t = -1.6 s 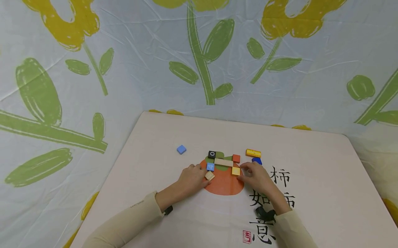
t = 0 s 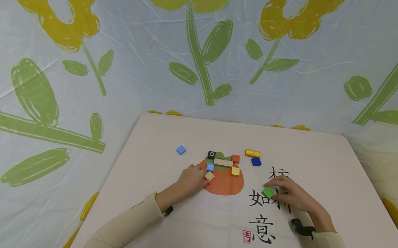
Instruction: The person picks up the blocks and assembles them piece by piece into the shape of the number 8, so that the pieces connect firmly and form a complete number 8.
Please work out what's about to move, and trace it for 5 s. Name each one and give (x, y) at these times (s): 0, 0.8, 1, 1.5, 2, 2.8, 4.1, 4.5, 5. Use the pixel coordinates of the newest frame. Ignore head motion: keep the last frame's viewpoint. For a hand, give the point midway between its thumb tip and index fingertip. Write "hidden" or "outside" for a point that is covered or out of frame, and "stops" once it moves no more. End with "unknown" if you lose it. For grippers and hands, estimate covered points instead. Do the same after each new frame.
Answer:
green square block: (268, 193) (251, 185) (244, 184) (237, 181) stops
left hand: (207, 182) (208, 182) (207, 182) (207, 182) (208, 182) (208, 180) (206, 182) (198, 182) (185, 192)
right hand: (270, 193) (254, 188) (246, 186) (240, 183) stops

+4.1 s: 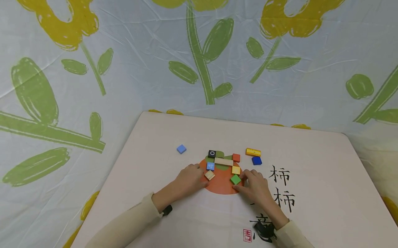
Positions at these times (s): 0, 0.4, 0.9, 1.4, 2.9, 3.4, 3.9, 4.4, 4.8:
yellow block with red stripes: hidden (186, 191) (185, 189) (185, 189) (217, 181) (223, 180) stops
left hand: (206, 182) (198, 182) (185, 191) (183, 193) (216, 182) (224, 181) stops

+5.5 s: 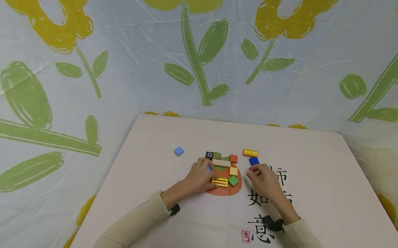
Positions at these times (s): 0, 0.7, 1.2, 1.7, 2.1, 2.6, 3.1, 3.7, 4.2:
dark blue square block: (254, 161) (254, 161) (254, 161) (254, 163) (247, 153) (236, 149) (233, 150) stops
right hand: (249, 173) (258, 161) (258, 162) (256, 164) (250, 155) (238, 149) stops

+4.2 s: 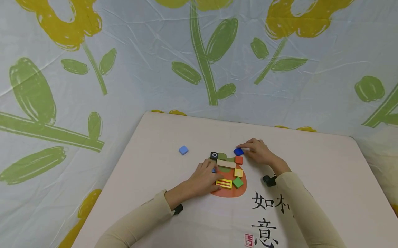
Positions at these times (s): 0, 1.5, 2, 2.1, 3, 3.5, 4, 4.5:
light blue square block: (183, 149) (183, 149) (183, 150) (183, 150) (205, 145) (212, 146) (216, 148) (217, 149)
left hand: (224, 185) (184, 149) (184, 152) (184, 152) (206, 146) (213, 147) (217, 148) (217, 148)

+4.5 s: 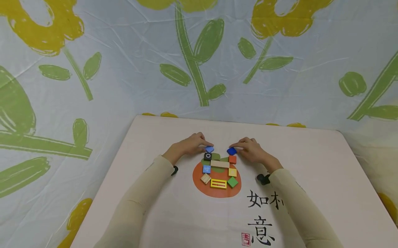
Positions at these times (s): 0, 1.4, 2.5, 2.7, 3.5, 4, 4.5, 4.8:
yellow cylinder block: hidden (249, 153) (249, 154) (249, 154) (242, 147) (226, 145) (221, 146) (220, 146)
right hand: (236, 150) (252, 147) (253, 155) (253, 155) (245, 148) (228, 146) (222, 147) (222, 147)

